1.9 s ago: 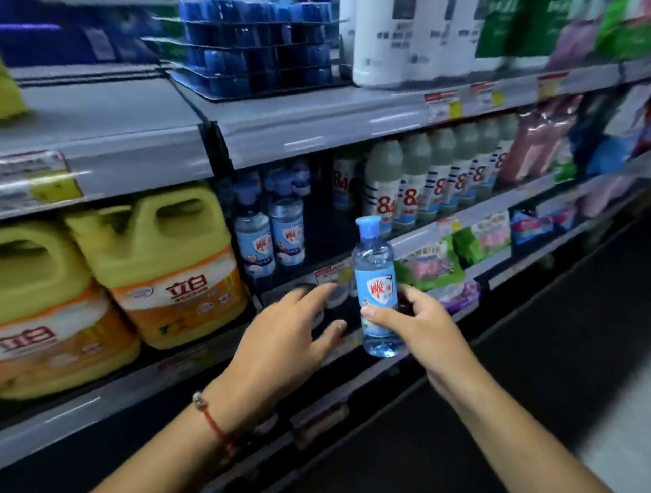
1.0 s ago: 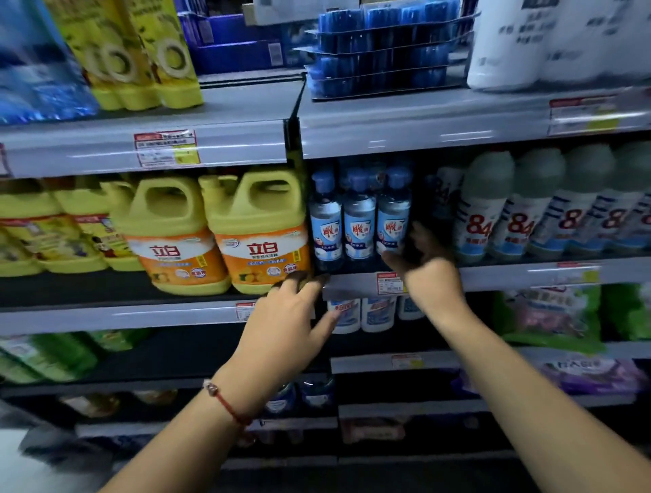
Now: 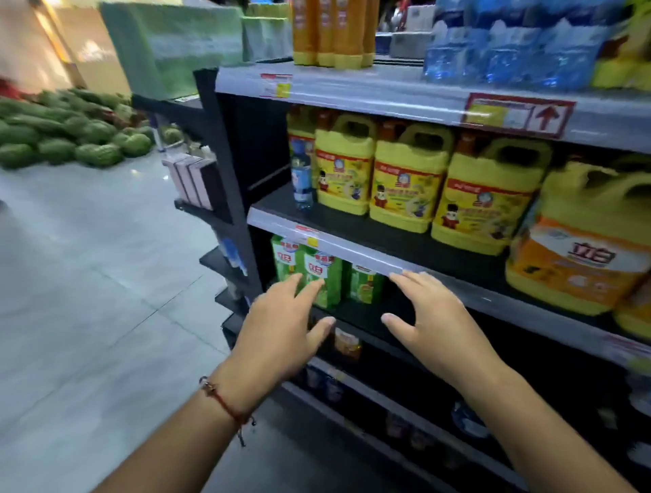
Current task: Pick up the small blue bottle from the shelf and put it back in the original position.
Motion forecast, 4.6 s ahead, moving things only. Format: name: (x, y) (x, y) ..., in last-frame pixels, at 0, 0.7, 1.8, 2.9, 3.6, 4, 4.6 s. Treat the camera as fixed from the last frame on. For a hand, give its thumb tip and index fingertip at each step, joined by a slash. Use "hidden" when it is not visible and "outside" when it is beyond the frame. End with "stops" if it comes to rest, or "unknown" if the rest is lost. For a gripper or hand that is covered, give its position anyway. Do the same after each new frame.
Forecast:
small blue bottle: (301, 175) (301, 175) (302, 260) outside outside outside outside
left hand: (334, 314)/(320, 273) (278, 215)/(273, 197) (307, 257)/(315, 273) outside outside outside outside
right hand: (383, 309)/(390, 266) (290, 228)/(301, 208) (281, 280)/(299, 269) outside outside outside outside

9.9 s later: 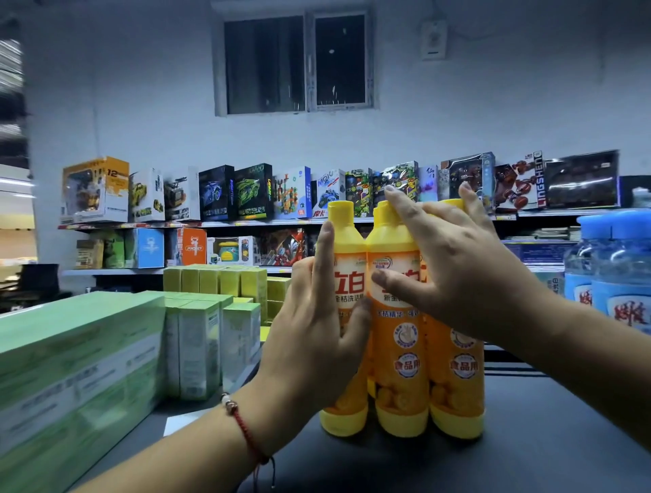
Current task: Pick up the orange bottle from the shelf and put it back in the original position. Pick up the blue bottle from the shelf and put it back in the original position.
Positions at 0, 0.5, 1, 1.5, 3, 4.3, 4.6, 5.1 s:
orange dish soap bottle: (457, 341) (457, 341) (458, 320) (459, 320) (451, 315) (601, 285) stops
orange dish soap bottle: (345, 320) (345, 320) (336, 318) (346, 318) (364, 292) stops
left hand: (373, 298)/(327, 219) (375, 296)/(325, 216) (362, 362)/(303, 273) (383, 367)/(334, 297) (408, 392)/(399, 287) outside outside outside
right hand: (375, 268)/(390, 180) (365, 266)/(392, 184) (439, 250)/(436, 202) (428, 240)/(440, 178) (439, 269)/(448, 182) outside outside outside

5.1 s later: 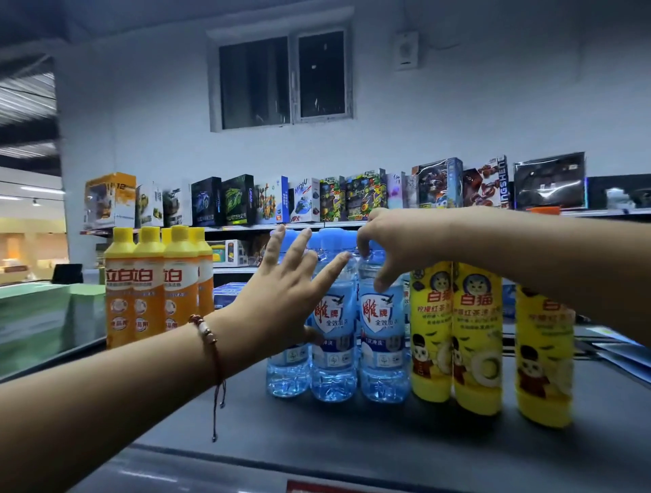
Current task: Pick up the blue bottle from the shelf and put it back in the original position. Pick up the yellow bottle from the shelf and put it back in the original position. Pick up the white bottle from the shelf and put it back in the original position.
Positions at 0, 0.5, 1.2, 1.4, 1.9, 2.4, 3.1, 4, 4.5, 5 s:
yellow bottle with orange cap: (431, 320) (431, 320) (431, 320) (431, 320) (440, 315) (445, 311) (451, 311) stops
yellow bottle with orange cap: (477, 320) (477, 320) (477, 320) (477, 320) (478, 318) (484, 317) (476, 312) (475, 313) (485, 308) (485, 308)
yellow bottle with orange cap: (544, 325) (544, 325) (544, 325) (544, 325) (544, 325) (544, 325) (544, 325) (530, 316) (539, 315) (539, 315)
left hand: (326, 333)/(344, 240) (353, 329)/(360, 244) (472, 287)/(468, 188) (466, 283)/(456, 179) (454, 287)/(449, 213) (456, 284)/(456, 211) (453, 284)/(450, 213) (500, 298)/(494, 198) (522, 318)/(485, 236) outside/(571, 328)
right hand: (371, 293)/(359, 255) (374, 305)/(353, 237) (515, 290)/(503, 208) (519, 240)/(508, 161) (466, 266)/(461, 214) (481, 260)/(467, 217) (465, 260)/(465, 221) (528, 268)/(520, 234) (582, 327)/(558, 242) outside

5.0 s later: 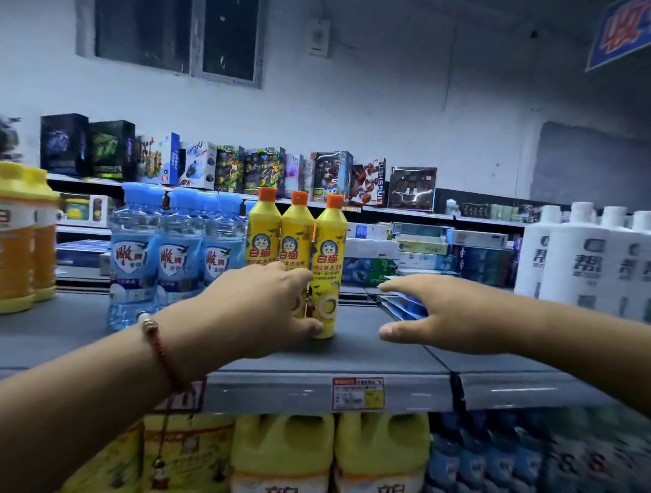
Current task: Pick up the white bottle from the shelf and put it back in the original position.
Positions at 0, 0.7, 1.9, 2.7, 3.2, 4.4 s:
white toilet cleaner bottle: (613, 269) (613, 269) (608, 294) (647, 294) outside outside
white toilet cleaner bottle: (641, 274) (641, 274) (648, 292) stops
left hand: (329, 321)/(319, 268) outside/(625, 297) outside/(630, 199) outside/(645, 212) outside outside/(650, 259)
right hand: (376, 328)/(372, 277) outside (650, 253)/(645, 225) outside/(642, 226) outside outside/(627, 202)

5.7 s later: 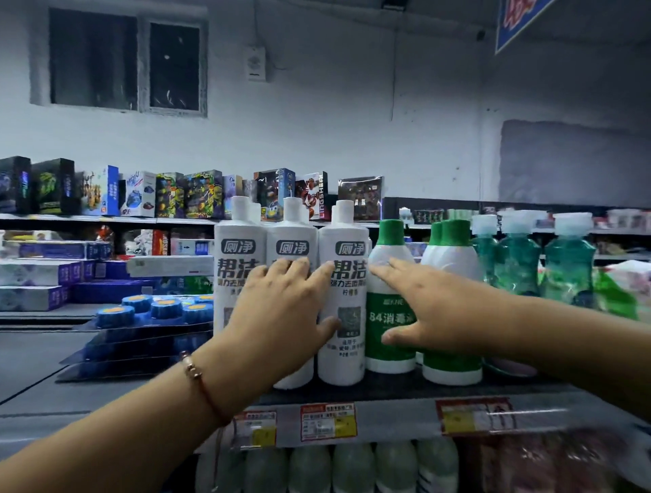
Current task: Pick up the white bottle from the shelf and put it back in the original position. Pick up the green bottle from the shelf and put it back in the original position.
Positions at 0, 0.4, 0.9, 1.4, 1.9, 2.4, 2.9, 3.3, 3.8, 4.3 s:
green and white disinfectant bottle: (391, 300) (391, 300) (376, 303) (381, 302) (382, 306) (387, 307) (396, 306) (397, 305) (402, 297) (402, 297)
left hand: (348, 311)/(336, 247) (417, 291)/(405, 240) (423, 241)/(398, 214) (409, 226)/(398, 215) (411, 225)/(398, 215) (416, 226)/(399, 219) (430, 293)/(421, 233) (426, 291)/(421, 230) (487, 314)/(463, 259) (561, 331)/(525, 288)
right hand: (376, 335)/(366, 255) (447, 303)/(441, 241) (435, 244)/(457, 222) (453, 245)/(467, 221) (449, 238)/(459, 230) (444, 236)/(457, 224) (443, 294)/(471, 215) (446, 291)/(465, 226) (498, 320)/(480, 264) (623, 341)/(583, 288)

